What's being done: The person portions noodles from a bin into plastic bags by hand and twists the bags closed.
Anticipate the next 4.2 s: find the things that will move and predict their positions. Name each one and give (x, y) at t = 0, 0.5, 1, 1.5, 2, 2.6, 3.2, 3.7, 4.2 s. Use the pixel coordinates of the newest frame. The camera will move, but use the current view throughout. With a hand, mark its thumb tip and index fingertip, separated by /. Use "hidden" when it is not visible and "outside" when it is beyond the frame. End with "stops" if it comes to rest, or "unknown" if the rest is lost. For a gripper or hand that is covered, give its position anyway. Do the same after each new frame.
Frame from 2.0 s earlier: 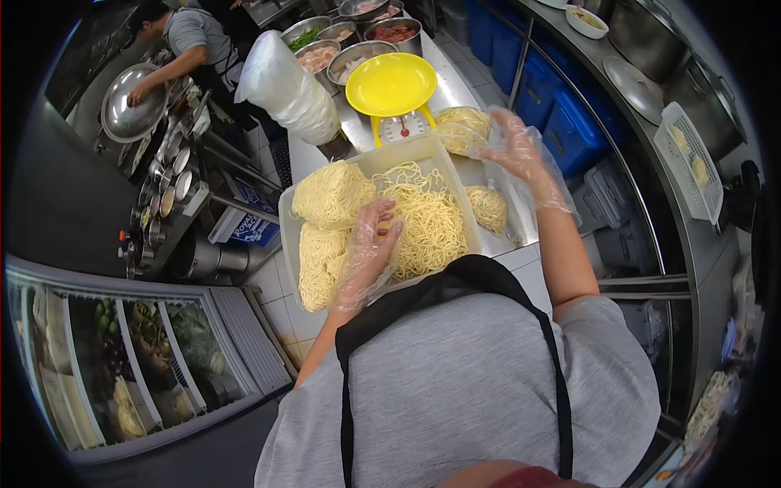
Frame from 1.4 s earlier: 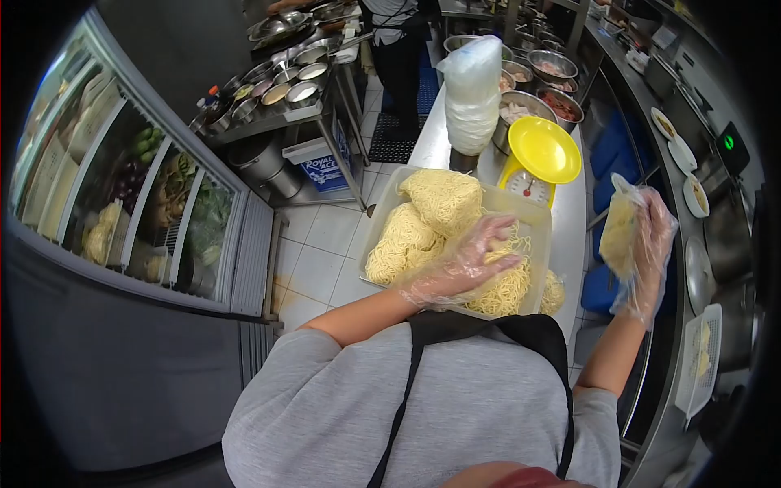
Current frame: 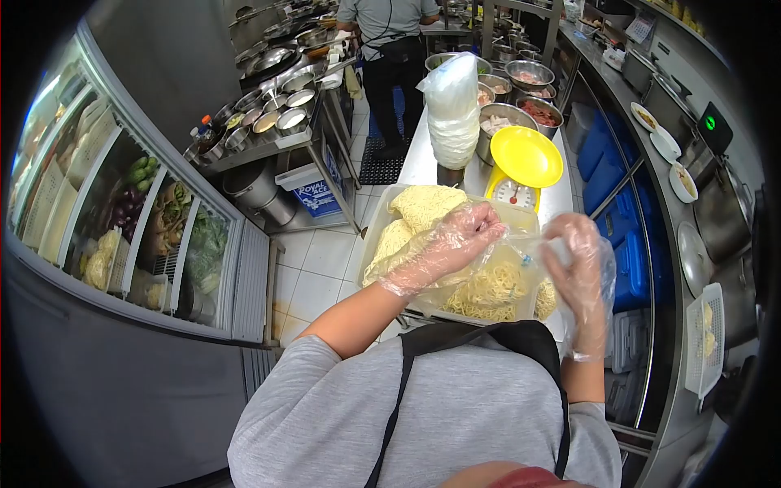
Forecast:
clear plastic bag of noodles: (498, 276) (492, 266) (469, 272) (488, 253) (493, 260) (500, 271) (510, 252) (506, 247) (503, 262)
left hand: (501, 232)/(491, 232) (495, 216)/(488, 216) (484, 299)/(508, 262) (514, 255)/(522, 252) (511, 263)/(521, 259) (523, 266)/(528, 243) (499, 233)/(512, 222) (503, 251)/(516, 237) (518, 259)/(526, 244)
right hand: (536, 252)/(545, 238) (508, 280)/(535, 221) (483, 264)/(485, 256) (511, 244)/(507, 222) (521, 246)/(507, 230) (547, 231)/(523, 237) (541, 236)/(539, 205) (497, 251)/(523, 209) (538, 248)/(523, 227)

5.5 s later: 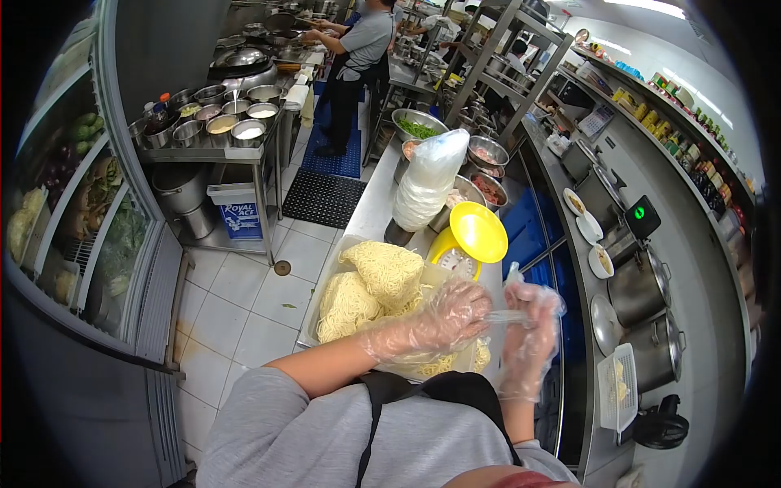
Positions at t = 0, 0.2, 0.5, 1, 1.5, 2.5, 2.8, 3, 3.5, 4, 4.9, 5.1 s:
clear plastic bag of noodles: (461, 332) (460, 332) (466, 335) (498, 304) (449, 333) (445, 347) (450, 338) (443, 335) (441, 335) (438, 330) (516, 316) (619, 326)
left hand: (482, 324)/(490, 310) (479, 320)/(485, 311) (472, 326)/(482, 318) (490, 282)/(491, 284) (456, 320)/(451, 319) (450, 328)/(449, 322) (457, 308)/(457, 304) (451, 308)/(452, 302) (446, 311)/(445, 306) (441, 309)/(444, 306) (473, 318)/(476, 308) (454, 325)/(457, 316)
right hand: (553, 299)/(529, 301) (564, 297)/(547, 308) (494, 334)/(507, 315) (480, 314)/(468, 303) (469, 318)/(467, 324) (453, 330)/(456, 327) (459, 315)/(462, 318) (452, 315)/(456, 317) (450, 315)/(450, 320) (429, 336)/(444, 316) (529, 333)/(521, 311) (621, 340)/(614, 326)

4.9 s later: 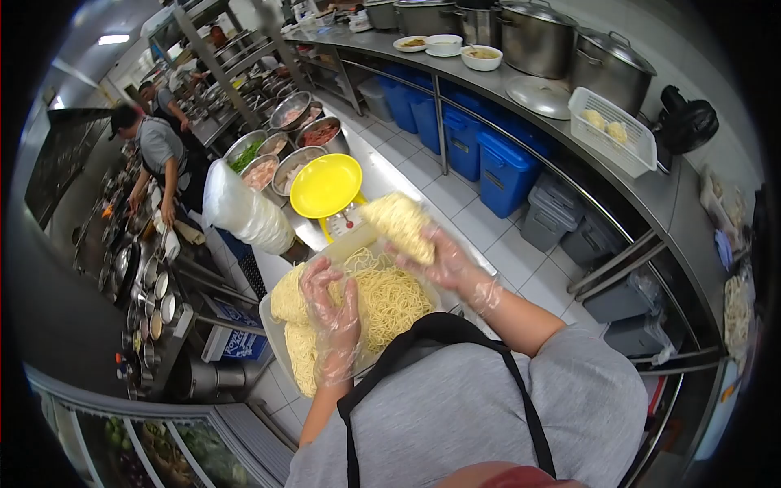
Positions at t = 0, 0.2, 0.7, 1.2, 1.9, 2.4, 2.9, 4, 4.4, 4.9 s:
clear plastic bag of noodles: (398, 224) (518, 106) hidden hidden hidden hidden hidden hidden hidden hidden
clear plastic bag with blue print: hidden hidden hidden hidden hidden (223, 202) (256, 158) (313, 265) (289, 283) (290, 275)
left hand: (352, 282)/(338, 278) (353, 297)/(342, 293) (332, 307)/(325, 302) (282, 339)/(275, 337) (213, 247)/(180, 238) (204, 210)/(203, 216) (260, 246)/(265, 212) (306, 317)/(313, 302) (281, 313)/(271, 282) (271, 303)/(264, 274)
right hand: (421, 228)/(405, 210) (535, 117)/(516, 109) (430, 179)/(429, 168) (390, 220)/(392, 211) (386, 329)/(358, 308) (386, 325)/(362, 306) (364, 204)/(336, 207) (359, 257)/(359, 250) (386, 324)/(361, 311) (363, 312)/(345, 278)

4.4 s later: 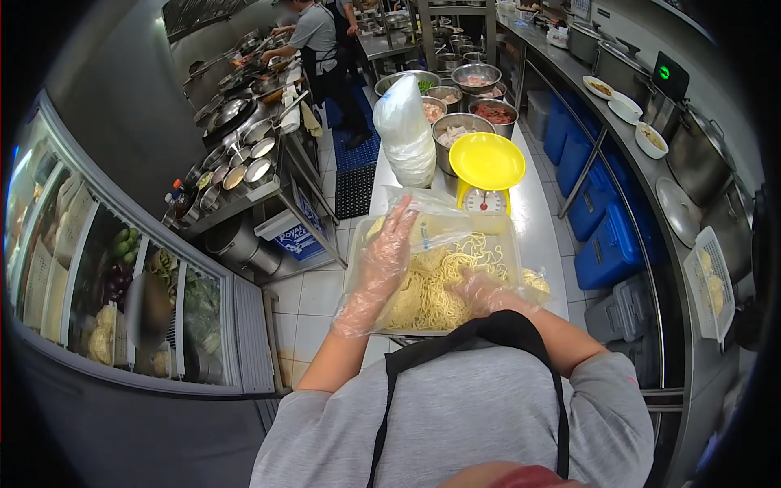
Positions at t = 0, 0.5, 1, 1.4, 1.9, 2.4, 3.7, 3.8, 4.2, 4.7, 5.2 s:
clear plastic bag with blue print: (427, 222) (430, 216) (429, 222) (412, 222) (402, 228) (407, 223) (425, 227) (419, 227) (418, 224) (425, 216) (437, 228)
handful of yellow noodles: hidden (453, 261) (447, 285) (448, 291) (445, 273) (450, 276) (452, 273) (455, 278) (451, 279) (472, 267) (456, 281)
left hand: (398, 242)/(413, 210) (394, 228)/(410, 199) (396, 237)/(410, 209) (382, 241)/(393, 215) (373, 247)/(381, 221) (379, 242)/(388, 216) (399, 247)/(409, 221) (391, 244)/(400, 218) (392, 243)/(401, 215) (422, 248)/(437, 223) (431, 258)/(448, 223)
right hand: (467, 311)/(453, 286) (466, 289)/(467, 250) (466, 299)/(450, 272) (446, 297)/(448, 259) (462, 287)/(458, 257) (457, 310)/(445, 285) (465, 293)/(452, 278) (470, 285)/(457, 265) (471, 293)/(458, 270) (485, 283)/(479, 250) (468, 307)/(461, 283)

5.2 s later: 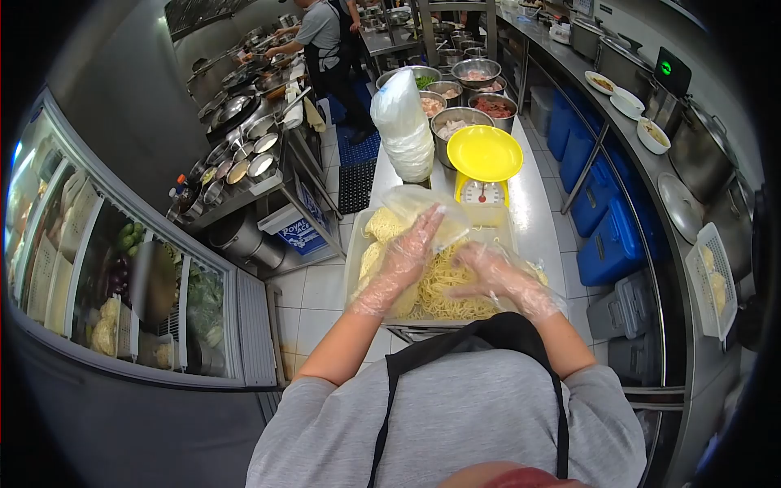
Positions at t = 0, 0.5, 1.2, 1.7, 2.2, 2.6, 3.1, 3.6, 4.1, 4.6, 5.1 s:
clear plastic bag with blue print: (432, 217) (433, 217) (431, 207) (445, 225) (445, 245) (425, 244) (442, 258) (432, 254) (436, 267) (445, 271) (433, 257)
handful of yellow noodles: (451, 271) (460, 254) (454, 263) (471, 269) (468, 267) (437, 239) (460, 253) (459, 247) (442, 264) (453, 263) (440, 255)
left hand: (426, 247)/(442, 212) (413, 241)/(428, 207) (416, 239)/(429, 207) (449, 274)/(475, 246) (462, 277)/(463, 238) (452, 245)/(439, 217) (458, 262)/(464, 228) (433, 249)/(438, 219) (434, 264)/(428, 225) (435, 259)/(439, 242) (413, 261)/(418, 232)
right hand: (463, 297)/(457, 273) (470, 269)/(460, 243) (467, 279)/(455, 250) (476, 255)/(465, 242) (456, 243)/(447, 234) (459, 276)/(454, 249) (466, 274)/(460, 250) (470, 265)/(479, 234) (442, 266)/(442, 255) (472, 253)/(468, 248) (476, 215)/(473, 202)

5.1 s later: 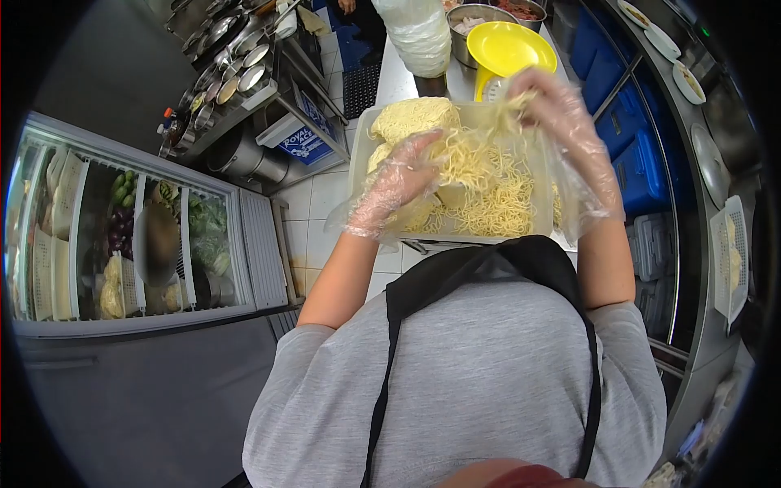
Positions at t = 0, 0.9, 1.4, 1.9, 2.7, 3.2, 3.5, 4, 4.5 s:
clear plastic bag with blue print: (454, 161) (473, 165) (463, 164) (471, 157) (466, 153) (508, 50) (518, 41) stops
handful of yellow noodles: (464, 159) (473, 165) (468, 160) (471, 158) (467, 153) (507, 52) (518, 44) stops
left hand: (429, 166)/(435, 131) (464, 183)/(470, 150) (444, 162)/(453, 125) (448, 165)/(459, 121) (444, 165)/(456, 128) outside outside outside outside
right hand: (514, 113)/(510, 97) (522, 32)/(509, 33) (482, 177)/(469, 119) (481, 135)/(472, 124) (479, 151)/(483, 102) (489, 216)/(484, 180) (492, 218)/(489, 183) (488, 207)/(487, 191) (495, 168)/(500, 157)

